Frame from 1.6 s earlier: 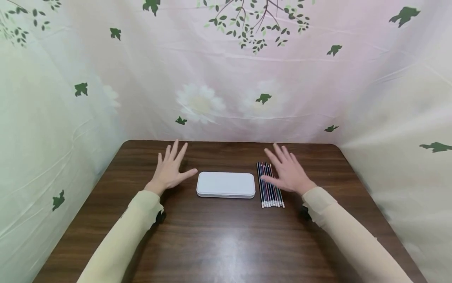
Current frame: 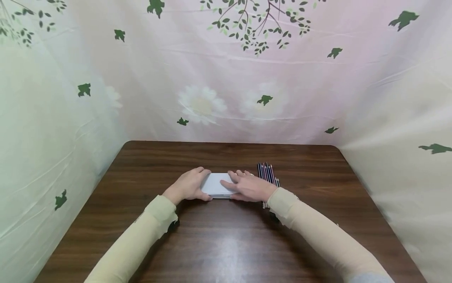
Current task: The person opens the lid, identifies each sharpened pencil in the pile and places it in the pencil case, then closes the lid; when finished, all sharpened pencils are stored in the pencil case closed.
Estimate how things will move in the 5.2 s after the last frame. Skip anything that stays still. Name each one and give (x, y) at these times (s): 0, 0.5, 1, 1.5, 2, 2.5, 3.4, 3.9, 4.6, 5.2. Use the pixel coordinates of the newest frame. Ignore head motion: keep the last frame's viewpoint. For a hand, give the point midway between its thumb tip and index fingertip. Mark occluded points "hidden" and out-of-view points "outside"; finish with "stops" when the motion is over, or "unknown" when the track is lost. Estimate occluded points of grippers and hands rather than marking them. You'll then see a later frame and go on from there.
white pencil case: (227, 186) (226, 185) (228, 184) (228, 177) stops
short black pencil: (281, 193) (281, 193) (281, 193) (281, 193) (281, 193) (281, 193) (281, 193) (281, 193) (286, 193) (291, 194)
right hand: (228, 192) (228, 187) (245, 172) (253, 159) (254, 167) (255, 174) (274, 169) (287, 188) (289, 189) (292, 189)

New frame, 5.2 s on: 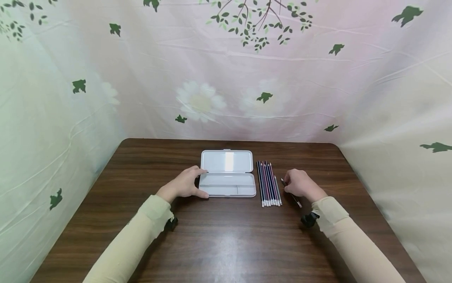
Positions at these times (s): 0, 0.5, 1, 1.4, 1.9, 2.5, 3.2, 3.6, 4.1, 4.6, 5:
short black pencil: (291, 193) (293, 188) (287, 179) (270, 178) (247, 185) (225, 189) (219, 194) stops
right hand: (291, 188) (292, 184) (287, 178) (270, 177) (244, 185) (225, 190) (219, 194) (217, 195) (248, 182) (282, 184) (283, 185)

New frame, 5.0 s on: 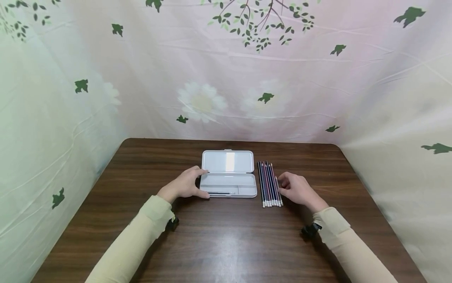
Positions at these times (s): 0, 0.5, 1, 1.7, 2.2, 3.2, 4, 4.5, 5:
short green pencil: (279, 191) (284, 191) (287, 192) (276, 179) (254, 178) (225, 188) (221, 189) stops
right hand: (284, 185) (287, 186) (290, 189) (277, 179) (254, 178) (226, 189) (221, 191) (232, 188) (257, 183)

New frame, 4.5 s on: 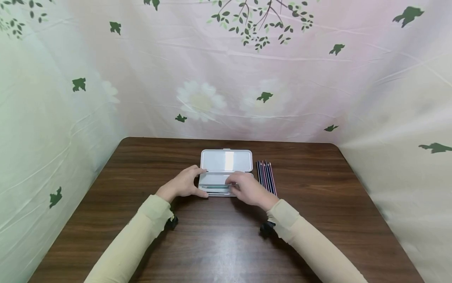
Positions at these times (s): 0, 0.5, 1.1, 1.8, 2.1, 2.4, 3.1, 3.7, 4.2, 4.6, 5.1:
red pencil: (274, 183) (274, 184) (274, 184) (280, 183) (280, 184) (282, 182) (271, 177) (248, 178) (233, 180) (231, 182) (229, 184)
right hand: (231, 187) (255, 182) (278, 184) (284, 183) (285, 183) (286, 183) (275, 179) (252, 179) (236, 182) stops

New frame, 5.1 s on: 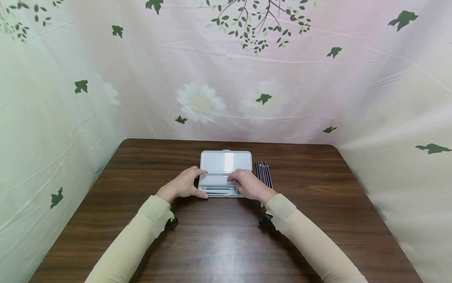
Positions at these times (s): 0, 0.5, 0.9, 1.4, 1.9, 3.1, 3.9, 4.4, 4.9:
dark blue pencil: (272, 185) (272, 185) (272, 185) (273, 184) (277, 185) (279, 184) (261, 175) (243, 179) (228, 182)
right hand: (234, 183) (252, 177) (272, 180) (276, 181) (280, 181) (283, 181) (265, 176) (244, 180) (232, 181)

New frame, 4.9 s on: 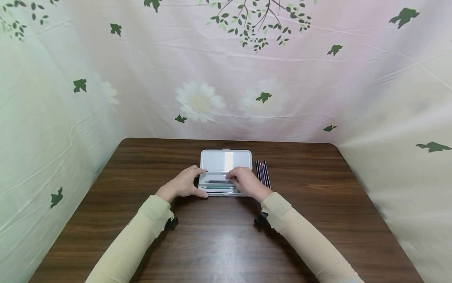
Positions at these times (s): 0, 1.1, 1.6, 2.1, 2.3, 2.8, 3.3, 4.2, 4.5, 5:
black pencil: (270, 184) (270, 184) (270, 184) (270, 184) (272, 184) (273, 183) (275, 185) (275, 185) (275, 185) (292, 174)
right hand: (232, 181) (265, 176) (274, 180) (271, 180) (272, 180) (270, 182) (272, 180) stops

